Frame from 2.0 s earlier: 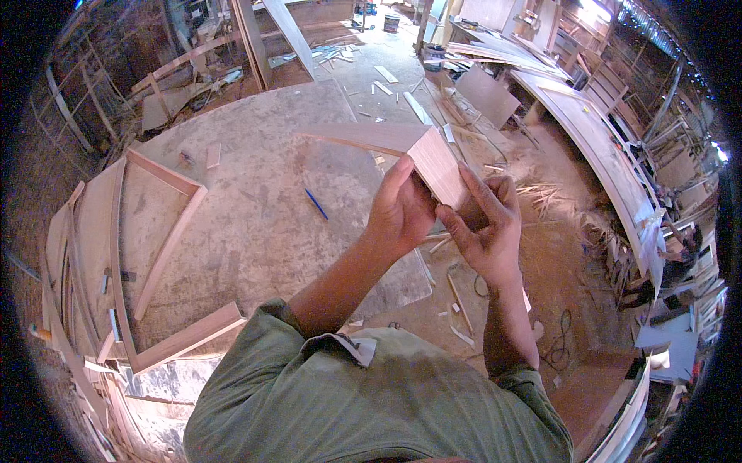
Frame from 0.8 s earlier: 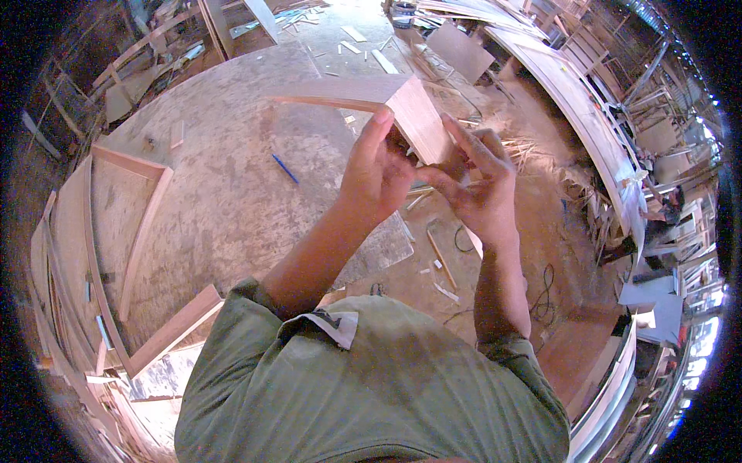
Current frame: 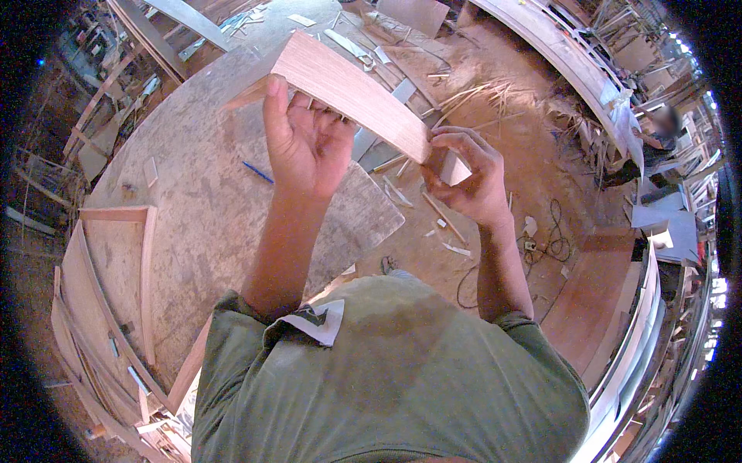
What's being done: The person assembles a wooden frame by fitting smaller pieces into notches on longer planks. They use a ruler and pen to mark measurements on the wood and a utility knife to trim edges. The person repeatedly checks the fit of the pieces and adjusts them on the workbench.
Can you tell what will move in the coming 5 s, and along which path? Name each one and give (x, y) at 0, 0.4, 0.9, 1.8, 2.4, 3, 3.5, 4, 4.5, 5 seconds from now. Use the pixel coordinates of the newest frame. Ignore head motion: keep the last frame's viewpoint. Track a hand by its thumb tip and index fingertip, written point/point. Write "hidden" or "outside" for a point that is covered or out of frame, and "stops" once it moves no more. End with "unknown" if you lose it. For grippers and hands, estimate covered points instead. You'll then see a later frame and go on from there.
L-shaped wooden frame piece: (290, 67) (279, 70) (290, 109) (309, 114) (310, 108) (309, 135) (338, 140) (348, 144) (283, 162) (225, 227)
dark-backed laminate strip: (460, 171) (459, 169) (445, 164) (420, 156) (450, 176) (447, 164) (439, 125) (432, 97) (426, 77) (348, 71)
left hand: (262, 82)/(314, 58) (254, 88)/(310, 62) (307, 137)/(344, 96) (358, 121)/(388, 110) (345, 116)/(388, 108) (314, 146)/(355, 122) (282, 151)/(327, 149) (278, 115)/(299, 114) (200, 131)/(203, 105) (193, 229)/(160, 255)
right hand: (430, 171)/(439, 143) (423, 169)/(435, 142) (370, 179)/(382, 121) (379, 150)/(388, 123) (380, 166)/(384, 118) (433, 181)/(455, 133) (426, 152)/(435, 117) (454, 156)/(459, 135) (406, 156)/(390, 151) (355, 162)/(336, 155)

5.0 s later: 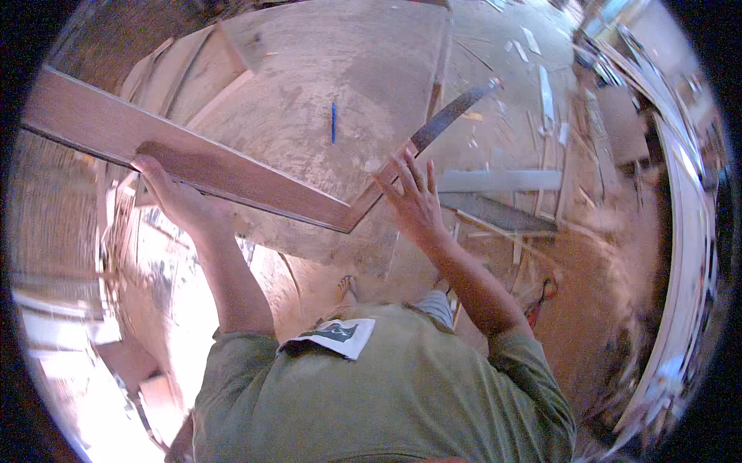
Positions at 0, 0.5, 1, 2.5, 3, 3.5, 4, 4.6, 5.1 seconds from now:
L-shaped wooden frame piece: (197, 160) (187, 214) (166, 204) (246, 173) (204, 156) (177, 161) (172, 205) (178, 257) (180, 250)
dark-backed laminate strip: (452, 112) (405, 70) (324, 40) (298, 77) (283, 37) (325, 18) (335, 58) (327, 75) (326, 78)
red utility knife: (258, 40) (258, 40) (258, 40) hidden (317, 70) (306, 119) (315, 127) (313, 122) (330, 114)
left hand: (138, 160)/(147, 142) (133, 239)/(133, 212) (143, 214)/(136, 209) (144, 134)/(137, 155) (133, 160)/(141, 137) (177, 163)/(169, 174) (314, 129)/(298, 120) (315, 146)/(304, 139) (317, 140)/(305, 135)
right hand: (397, 198)/(383, 177) (489, 246)/(486, 232) (483, 181)/(483, 171) unknown

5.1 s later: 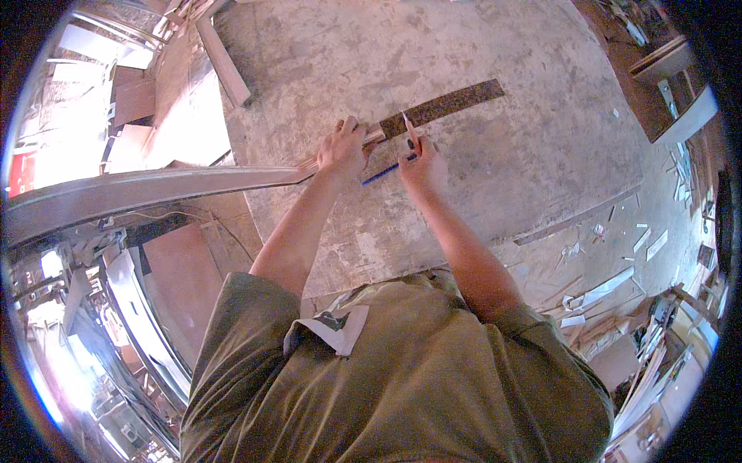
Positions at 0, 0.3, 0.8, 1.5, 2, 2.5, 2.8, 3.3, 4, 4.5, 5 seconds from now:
L-shaped wooden frame piece: (156, 185) (161, 185) (163, 185) (169, 180) (171, 176) (162, 180) (159, 181) (167, 179) (154, 185) (167, 183) (171, 189)
red utility knife: (412, 137) (411, 144) (391, 140) (386, 139) (392, 149) (398, 158) (399, 142) (390, 142) (438, 162) (484, 180) (484, 180)
right hand: (403, 157)/(415, 146) (407, 160)/(416, 143) (392, 155)/(399, 133) (390, 152)/(393, 130) (394, 165)/(397, 142) (397, 176)/(401, 153) (399, 157)/(405, 135) (390, 156)/(394, 133) (435, 172)/(438, 160) (443, 123)/(442, 101) (442, 124)/(430, 101)

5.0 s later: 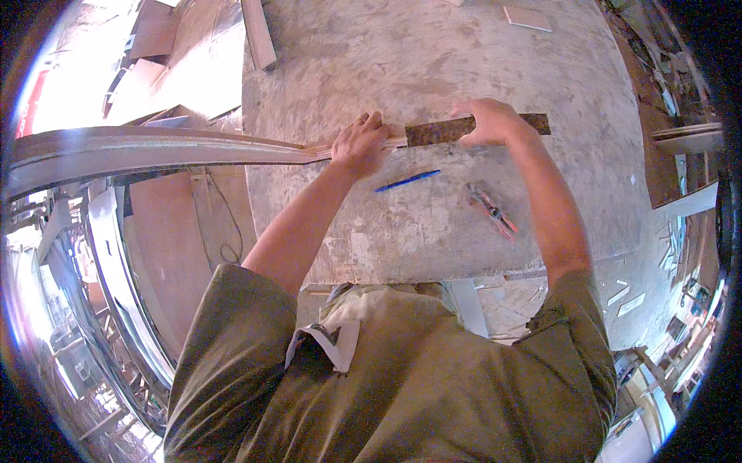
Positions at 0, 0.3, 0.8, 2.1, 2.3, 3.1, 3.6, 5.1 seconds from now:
L-shaped wooden frame piece: (168, 145) (165, 151) (161, 142) (333, 132) (348, 151) (351, 119) (372, 126) (362, 143)
dark-backed laminate strip: (473, 126) (488, 112) (523, 96) (530, 97) stops
small rectangular sanding block: (527, 19) (527, 19) (527, 19) (527, 19) (527, 19) (527, 19) (527, 19) (390, 53)
left hand: (388, 149)/(389, 135) (389, 149)/(395, 133) (388, 152)/(398, 132) (230, 243)/(230, 235) (243, 248)/(242, 240) (236, 262)/(235, 263) (204, 188)/(203, 189) (224, 116)/(225, 115)
right hand: (467, 144)/(460, 116) (479, 122)/(472, 94) (500, 102)/(508, 70) (281, 194)/(307, 175) (316, 201)/(348, 186) (333, 173)/(366, 167) (359, 183)/(383, 187) (390, 89)/(430, 94)

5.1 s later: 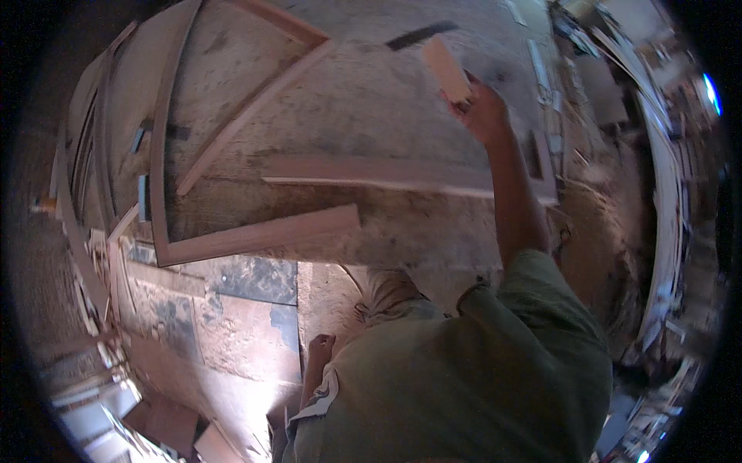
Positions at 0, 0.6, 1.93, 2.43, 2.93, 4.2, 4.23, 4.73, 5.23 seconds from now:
L-shaped wooden frame piece: (417, 176) (417, 176) (426, 195) (432, 193) (428, 192) (434, 189) (437, 190) (437, 196) (439, 200)
small rectangular sanding block: (446, 69) (592, 305) (560, 169) (552, 144) (551, 185) (579, 214) (578, 213) (554, 203) (549, 154)
left hand: (334, 337)/(330, 340) (422, 328)/(414, 315) (511, 208)/(508, 176) (523, 168)/(509, 149) (521, 169)/(514, 148) (530, 172)/(521, 150) (532, 173)/(523, 151) stops
right hand: (462, 86)/(453, 74) (592, 293)/(590, 280) (551, 180)/(548, 170) (544, 155)/(540, 145) (543, 197)/(545, 193) (566, 229)/(563, 216) (565, 228)/(562, 214) (545, 220)/(540, 207) (542, 167)/(538, 157)

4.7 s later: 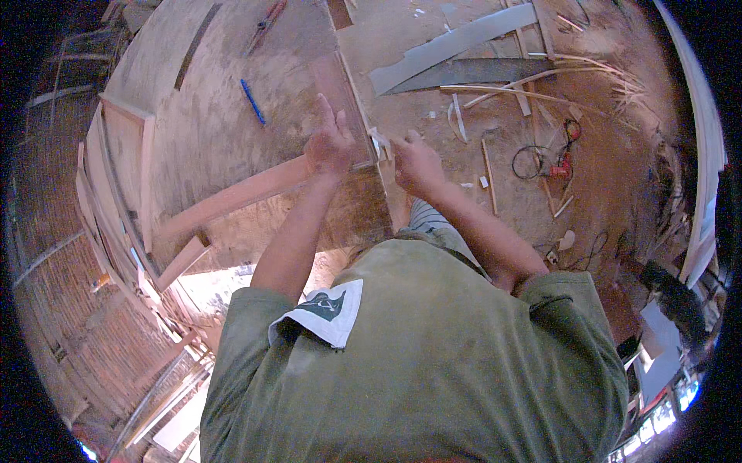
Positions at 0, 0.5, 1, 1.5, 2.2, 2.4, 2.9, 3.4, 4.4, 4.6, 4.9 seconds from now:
L-shaped wooden frame piece: (276, 179) (274, 181) (271, 178) (268, 178) (271, 174) (248, 180) (268, 175) (293, 167) (351, 173) (343, 182) (341, 187)
small rectangular sanding block: (388, 141) (366, 70) (389, 65) (377, 66) (441, 107) (406, 102) (407, 116) (464, 77) (432, 79) (448, 90) (415, 110)
left hand: (344, 114)/(317, 94) (348, 117)/(321, 96) (360, 125)/(338, 100) (361, 120)/(339, 96) (369, 118)/(354, 104) (354, 114)/(330, 97) (243, 206)/(206, 174) (240, 211)/(218, 185) (293, 245)/(281, 225) (295, 242)/(284, 223) (298, 237)/(289, 217)
right hand: (403, 161)/(393, 144) (381, 84)/(374, 72) (399, 82)/(395, 61) (390, 84)/(382, 70) (437, 131)/(440, 105) (390, 124)/(397, 90) (387, 136)/(396, 125) (454, 106)/(454, 93) (442, 96)/(443, 77) (448, 102)/(444, 86) (425, 128)/(430, 119)

